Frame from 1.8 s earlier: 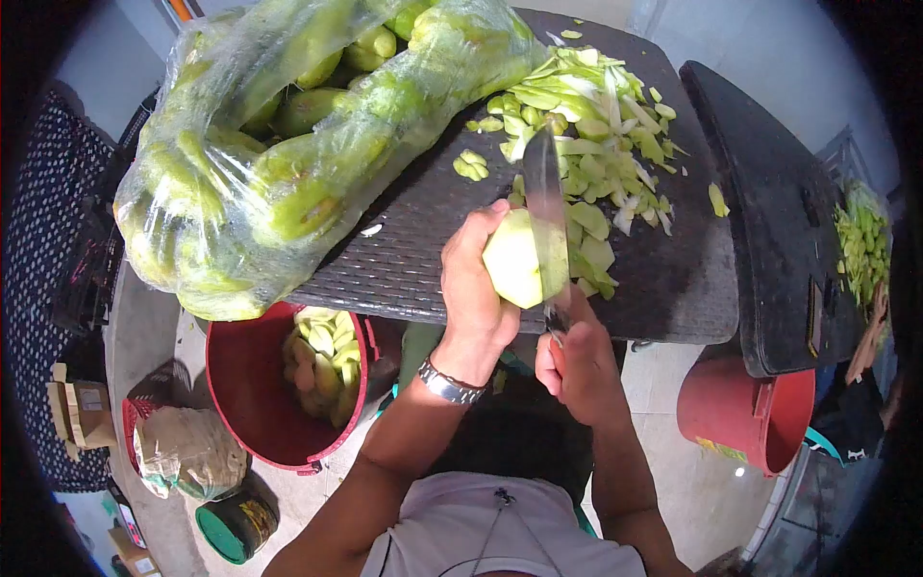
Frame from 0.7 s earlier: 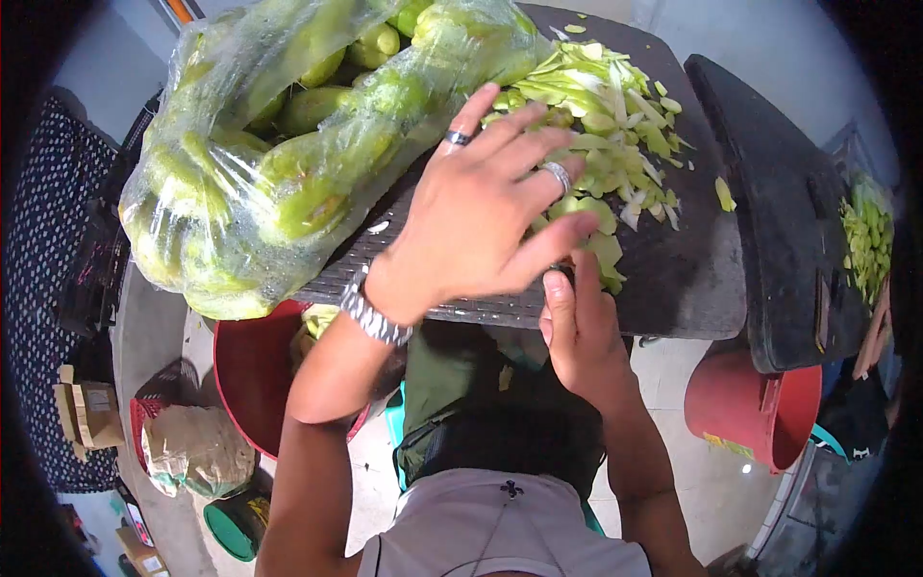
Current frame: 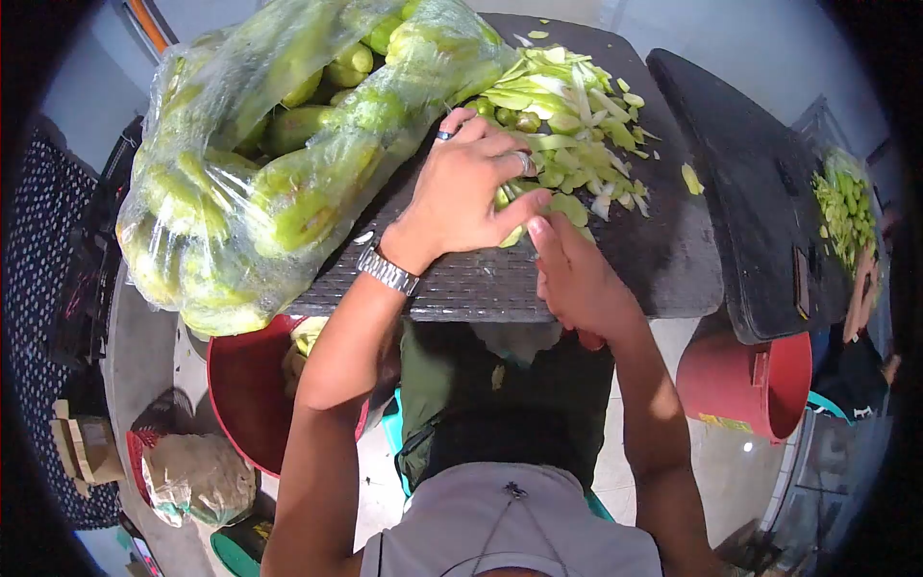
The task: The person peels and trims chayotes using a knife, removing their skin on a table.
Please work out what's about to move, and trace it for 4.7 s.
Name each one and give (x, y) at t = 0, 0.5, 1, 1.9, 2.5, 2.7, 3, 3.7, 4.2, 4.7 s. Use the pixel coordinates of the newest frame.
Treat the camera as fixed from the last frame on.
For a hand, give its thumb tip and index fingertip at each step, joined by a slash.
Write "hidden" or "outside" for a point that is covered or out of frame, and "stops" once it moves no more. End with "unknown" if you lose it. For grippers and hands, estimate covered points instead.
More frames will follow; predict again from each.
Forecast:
red-handled kitchen knife: hidden hidden hidden (477, 262) (665, 194) (687, 207) stops
peeled chayote half: (508, 216) (484, 224) (484, 233) (457, 261) (450, 239) (451, 234) (423, 219) (418, 229) stops
peeled chayote half: (525, 199) (494, 199) (506, 225) (474, 245) (468, 250) (469, 243) (443, 224) (422, 205) stops
pile of chayote peels: (571, 124) (571, 124) (571, 124) (571, 124) (571, 124) (571, 124) (571, 124) (549, 77) (546, 68) (554, 81)
left hand: (538, 197)/(532, 172) (513, 224)/(508, 181) (503, 234)/(488, 211) (478, 260)/(465, 243) (458, 268)/(437, 217) (456, 261)/(443, 207) (439, 241)/(419, 193) (433, 244)/(410, 201) stops
right hand: (534, 232)/(529, 224) (522, 251)/(534, 232) (517, 266)/(529, 235) (500, 298)/(520, 262) (674, 223)/(697, 212) (680, 233)/(700, 228) (576, 242)/(634, 203) (543, 95)/(574, 63) (588, 101)/(602, 68) (567, 159)/(557, 135)

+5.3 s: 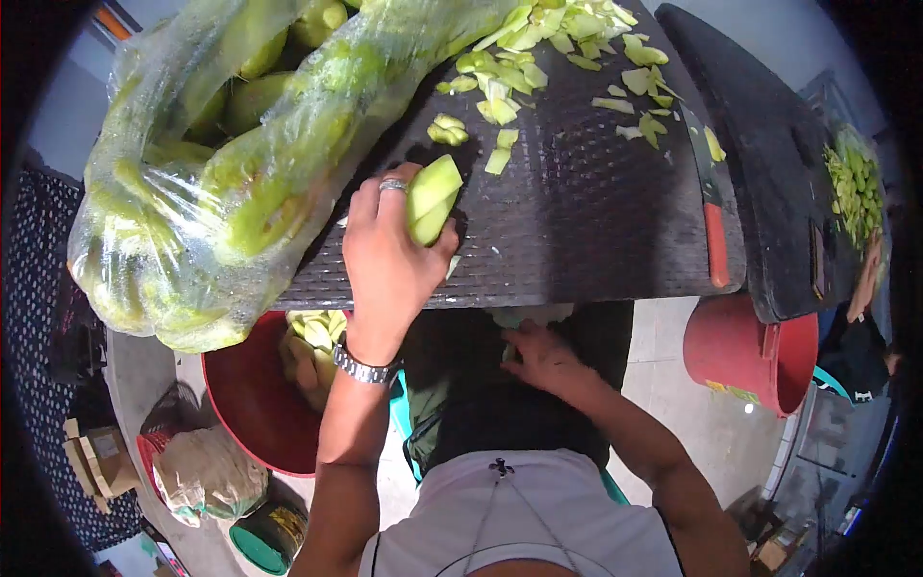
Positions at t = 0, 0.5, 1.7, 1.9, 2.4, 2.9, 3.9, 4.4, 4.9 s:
red-handled kitchen knife: (710, 196) (710, 196) (728, 206) (719, 234) (613, 296) (609, 295) (586, 290) (605, 292) (542, 319)
peeled chayote half: (431, 190) (425, 184) (493, 210) (526, 214) (542, 233) (545, 239) (563, 264) (498, 202) (525, 227)
peeled chayote half: (434, 219) (439, 190) (403, 197) stops
left hand: (440, 221)/(417, 174) (438, 190)/(406, 163) (439, 149)/(523, 140) (470, 154)/(540, 151) (498, 164)/(550, 176) (510, 171)/(544, 182) (532, 191)/(588, 221) (426, 155)/(495, 143) (460, 170)/(519, 173)
right hand: (506, 361)/(506, 336) (507, 372)/(497, 358) (717, 236)/(716, 229) (699, 248)/(688, 239) (611, 307)/(597, 315) (608, 308)/(589, 315) (585, 306)/(560, 292) (603, 329)/(591, 304) (556, 372)/(555, 309)

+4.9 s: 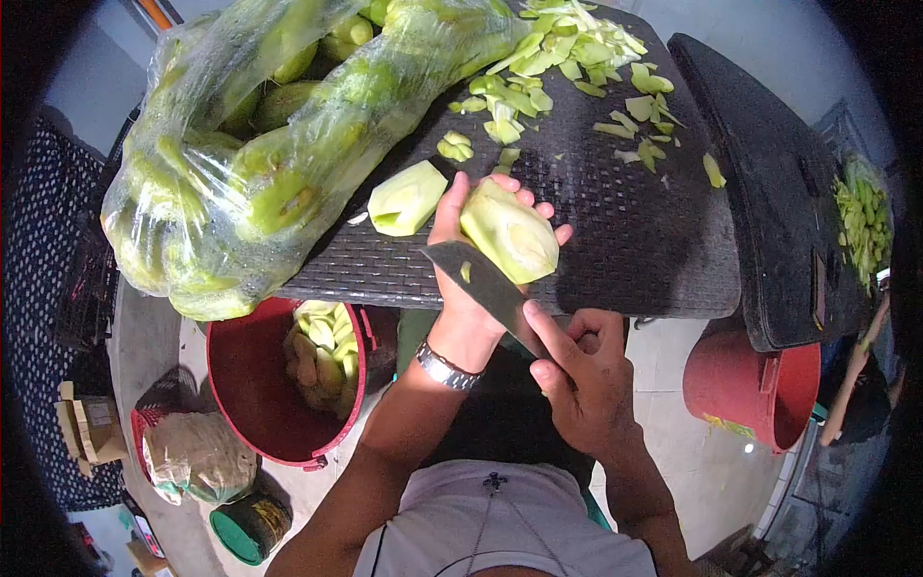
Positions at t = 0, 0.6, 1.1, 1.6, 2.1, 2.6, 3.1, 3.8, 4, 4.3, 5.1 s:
red-handled kitchen knife: (516, 314) (519, 315) (508, 301) (506, 264) (562, 262) (621, 181) (580, 324) (560, 310) (550, 322) (580, 304) (517, 318)
peeled chayote half: (511, 232) (514, 246) (525, 263) (524, 261) (506, 244) (506, 241) (490, 229) (517, 266) (508, 246) (507, 238) (493, 227)
left hand: (456, 178)/(507, 183) (469, 201)/(518, 200) (459, 225)/(521, 220) (469, 219)/(530, 209) (426, 203)/(500, 189) (445, 177)/(509, 196) (452, 170)/(504, 186) (499, 203)/(554, 228) (485, 194)/(543, 214) (455, 185)/(515, 197) (433, 197)/(492, 184)
right hand: (530, 369)/(532, 308) (533, 358)/(553, 284) (525, 343)/(564, 256) (530, 315)/(552, 242) (578, 261)/(559, 240) (628, 144)/(605, 167) (586, 352)/(596, 283) (564, 331)/(574, 274) (560, 338)/(566, 287) (587, 314)/(596, 260) (531, 384)/(528, 332)

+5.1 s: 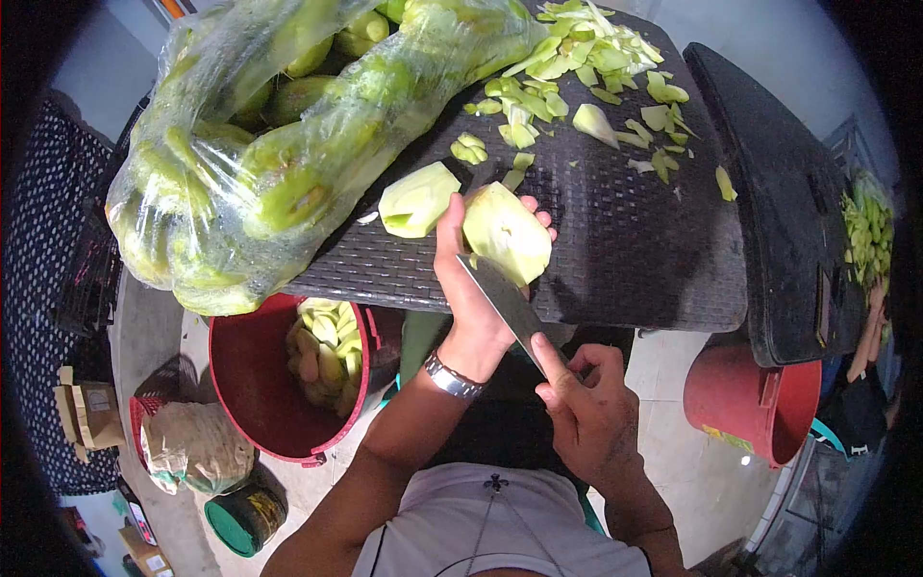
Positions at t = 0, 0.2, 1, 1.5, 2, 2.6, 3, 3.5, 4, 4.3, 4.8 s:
red-handled kitchen knife: (526, 326) (523, 319) (516, 287) (603, 280) (581, 319) (583, 309) (573, 308) (571, 310) (645, 165) (580, 248) (574, 253)
peeled chayote half: (506, 234) (509, 237) (535, 254) (526, 248) (519, 243) (548, 277) (548, 278) (551, 273) (529, 259) (515, 234) (509, 238)
left hand: (447, 200)/(507, 190) (450, 205)/(509, 196) (471, 232)/(520, 212) (470, 196)/(538, 205) (490, 187)/(529, 198) (527, 219)/(564, 244) (521, 215)/(565, 240) (522, 219)/(560, 240) (485, 198)/(551, 214) (460, 185)/(514, 186) (439, 191)/(495, 188)
right hand: (538, 393)/(537, 341) (535, 385)/(536, 334) (534, 341)/(535, 291) (599, 286)/(596, 256) (581, 351)/(603, 285) (575, 331)/(602, 274) (562, 323)/(594, 266) (569, 302)/(584, 254) (616, 155)/(664, 107) (531, 293)/(601, 202) (528, 288)/(585, 214)

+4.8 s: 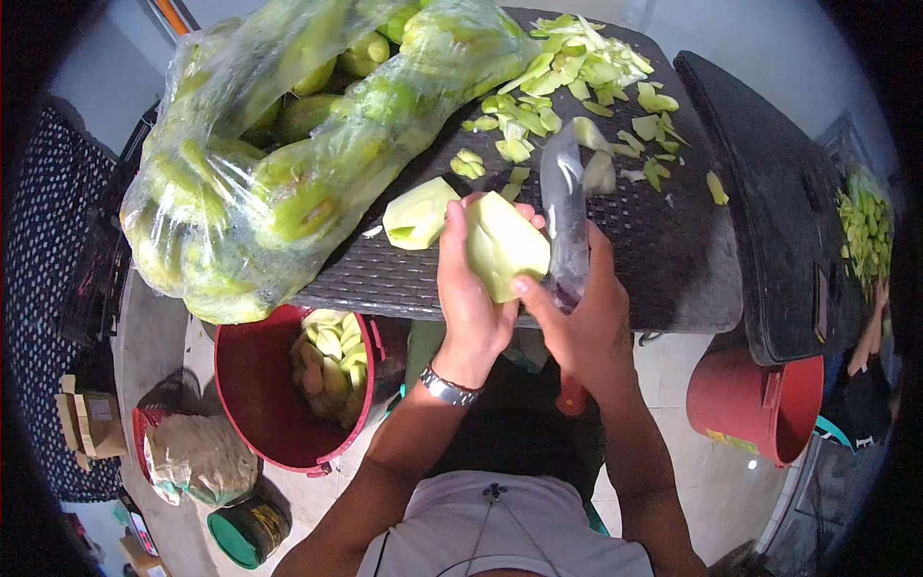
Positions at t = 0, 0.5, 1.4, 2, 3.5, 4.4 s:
red-handled kitchen knife: (568, 260) (558, 260) (570, 285) (561, 316) (554, 304) (551, 303)
left hand: (440, 204)/(492, 200) (451, 187)/(492, 190) (450, 181)/(489, 185) (459, 184)/(497, 190) (508, 210)/(513, 205) (486, 197)/(514, 207)
right hand: (526, 294)/(578, 222) (559, 271)/(569, 218) (574, 304)/(590, 247) (563, 335)/(579, 280) (557, 319)/(561, 271) (557, 298)/(541, 275)

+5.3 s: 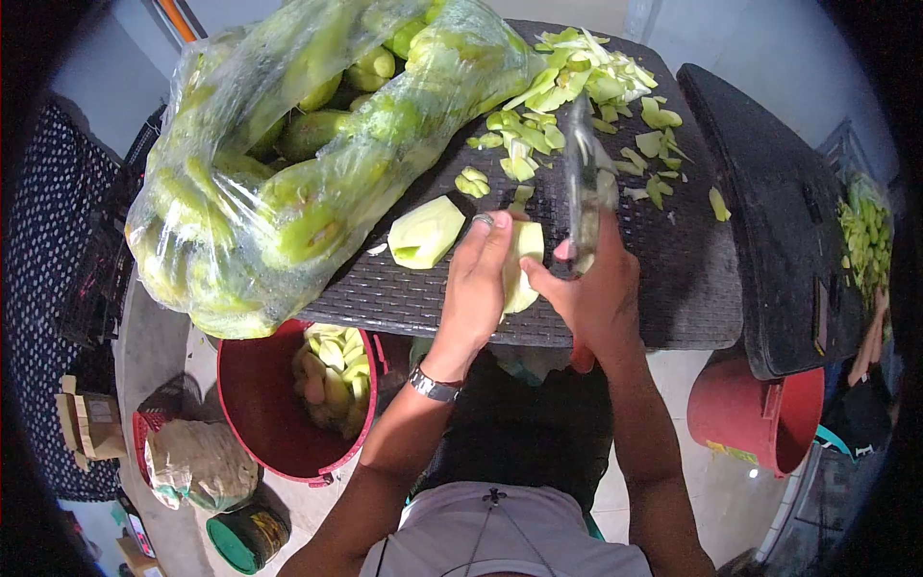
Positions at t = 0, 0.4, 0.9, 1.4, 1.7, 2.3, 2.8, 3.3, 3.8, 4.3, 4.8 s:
red-handled kitchen knife: (583, 224) (598, 157) (571, 247) (625, 208) (619, 214) (617, 284) (537, 266) (499, 282) (498, 284) (501, 243) (488, 182)
peeled chayote half: (522, 265) (517, 259) (491, 232) (341, 368) hidden hidden hidden hidden hidden hidden hidden
peeled chayote half: (425, 234) (425, 234) (425, 234) (425, 234) (425, 234) (473, 233) (471, 222) (497, 226) (499, 232) (499, 243) (458, 232)
left hand: (499, 215)/(523, 222) (487, 203)/(527, 211) (462, 203)/(451, 179) (360, 369)/(351, 342) (367, 347)/(350, 327) (481, 243)/(454, 208) (445, 195)/(478, 182) (483, 220)/(492, 192) (474, 217)/(476, 194) (479, 230)/(491, 207) (430, 215)/(433, 191)
right hand: (530, 265)/(579, 214) (559, 191)/(594, 175) (530, 257)/(540, 247) (596, 212)/(607, 200) (600, 201)/(604, 201) (605, 290)/(601, 275) (535, 310)/(574, 237) (499, 320)/(573, 225) (496, 321)/(562, 212) (501, 283)/(543, 202) (505, 216)/(530, 157)

